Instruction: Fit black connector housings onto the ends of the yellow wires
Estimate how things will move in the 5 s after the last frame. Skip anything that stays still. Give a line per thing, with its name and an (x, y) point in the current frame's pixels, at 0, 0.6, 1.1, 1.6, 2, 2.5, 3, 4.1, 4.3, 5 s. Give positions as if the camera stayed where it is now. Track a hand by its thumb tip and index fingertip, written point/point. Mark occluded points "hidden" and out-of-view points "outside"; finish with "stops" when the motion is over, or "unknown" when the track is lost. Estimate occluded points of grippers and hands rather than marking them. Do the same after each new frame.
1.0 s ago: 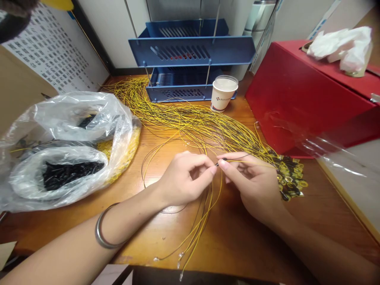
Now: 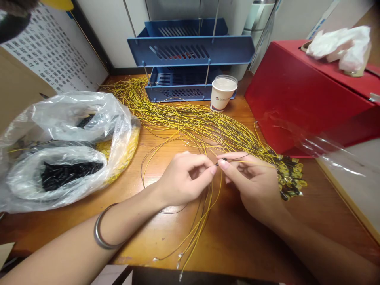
black connector housing: (217, 164) (222, 160) (224, 159) (221, 160) (223, 158) (221, 159) (219, 162) (217, 162) (223, 159) (222, 161)
right hand: (220, 162)/(217, 161) (226, 156)/(222, 158) (227, 154)/(223, 153) (223, 157)/(221, 156) (225, 155)/(222, 154) (224, 156)/(222, 157) (220, 160)/(219, 159) (220, 161)/(218, 162) (224, 157)/(226, 168) (222, 159)/(231, 166)

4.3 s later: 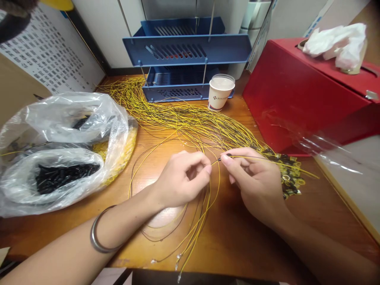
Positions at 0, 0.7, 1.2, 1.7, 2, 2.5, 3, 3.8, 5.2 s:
yellow and black wire pair: (214, 163) (212, 165) (212, 165) (212, 166) (212, 168) (213, 163) (213, 167) (212, 167) (204, 181)
left hand: (212, 169)/(207, 178) (212, 171)/(205, 180) (210, 172)/(202, 181) (210, 172)/(203, 182) (213, 171)/(207, 181) (210, 170)/(203, 180) (213, 171)/(208, 178) (210, 171)/(205, 179) (213, 165)/(218, 164)
right hand: (222, 157)/(223, 168) (219, 159)/(229, 165) (223, 155)/(233, 166) (222, 158)/(231, 168) (218, 165)/(226, 172) (227, 153)/(236, 164) (218, 163)/(226, 170) (221, 159)/(231, 169) (225, 152)/(231, 159)

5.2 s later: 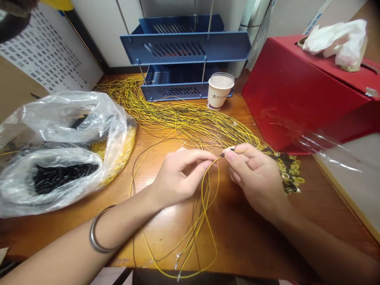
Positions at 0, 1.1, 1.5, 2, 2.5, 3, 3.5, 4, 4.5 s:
yellow and black wire pair: (203, 180) (184, 184) (184, 184) (183, 185) (177, 186) (174, 188) (174, 188) (187, 190) (178, 185)
left hand: (212, 164)/(217, 163) (211, 161)/(214, 160) (211, 161)/(214, 161) (212, 162)/(215, 161) (209, 160)/(213, 160) (209, 159)/(208, 163) (211, 162)/(213, 161) (213, 162)/(215, 159) (208, 158)/(211, 158)
right hand: (225, 151)/(230, 158) (219, 158)/(222, 160) (217, 159)/(219, 159) (217, 160)/(213, 157) (216, 160)/(213, 155) (218, 160)/(215, 155) (216, 160)/(212, 157) (219, 157)/(213, 151) (221, 158)/(223, 148)

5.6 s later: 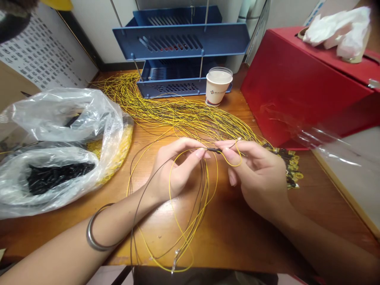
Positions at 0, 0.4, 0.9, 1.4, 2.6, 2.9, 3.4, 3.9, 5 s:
yellow and black wire pair: (170, 184) (169, 184) (166, 184) (164, 181) (152, 190) (156, 190) (158, 187) (161, 191) (161, 191)
left hand: (206, 151)/(206, 154) (207, 152)/(207, 155) (205, 151)/(203, 157) (197, 144)/(196, 150) (208, 154)/(209, 151) (208, 154)/(210, 152) (204, 150)/(203, 151) (208, 155)/(211, 160) (207, 154)/(210, 163)
right hand: (224, 151)/(221, 151) (224, 151)/(222, 151) (225, 150)/(222, 150) (227, 147)/(225, 148) (223, 149)/(219, 149) (217, 158)/(214, 145) (223, 154)/(220, 147) (218, 158)/(217, 149) (215, 159)/(216, 157)

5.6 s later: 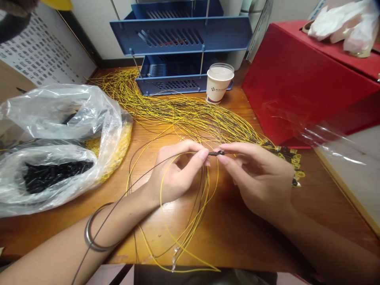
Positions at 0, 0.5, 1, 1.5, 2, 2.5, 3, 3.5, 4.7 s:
yellow and black wire pair: (161, 190) (163, 190) (168, 191) (177, 191) (178, 192) (177, 191) (174, 190) (172, 190) (177, 191)
left hand: (209, 153)/(210, 161) (208, 155)/(209, 160) (208, 157)/(208, 162) (204, 157)/(204, 162) (207, 157)/(206, 162) (211, 159)/(216, 156) (212, 158)/(219, 155) (213, 158)/(223, 157) (209, 155)/(216, 155)

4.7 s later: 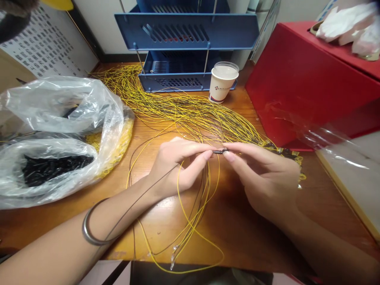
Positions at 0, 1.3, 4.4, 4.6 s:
black connector housing: (218, 152) (221, 154) (281, 184) (270, 175)
yellow and black wire pair: (178, 188) (176, 189) (195, 131) (197, 130)
left hand: (212, 154)/(219, 154) (216, 158)/(227, 155) unknown
right hand: (228, 154)/(222, 146) (227, 157)/(223, 148) (285, 189)/(282, 184) (277, 180)/(274, 177)

